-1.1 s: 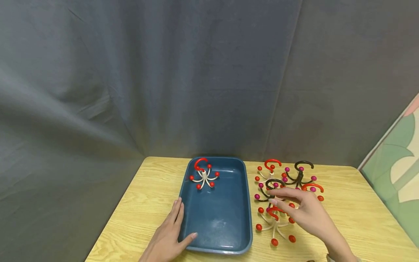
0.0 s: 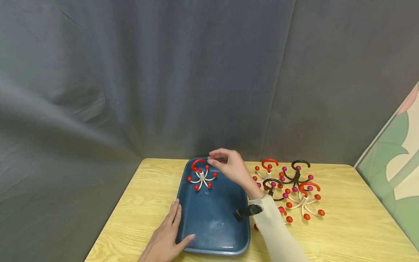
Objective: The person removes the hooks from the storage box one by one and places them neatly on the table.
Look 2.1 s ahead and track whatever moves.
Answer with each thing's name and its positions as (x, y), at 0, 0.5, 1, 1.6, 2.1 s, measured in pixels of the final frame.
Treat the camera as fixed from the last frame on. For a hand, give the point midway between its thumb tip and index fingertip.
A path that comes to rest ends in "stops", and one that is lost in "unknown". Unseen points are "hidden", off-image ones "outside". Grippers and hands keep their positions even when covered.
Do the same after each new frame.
right hand: (213, 160) (206, 159) (203, 159) (204, 164) (207, 161)

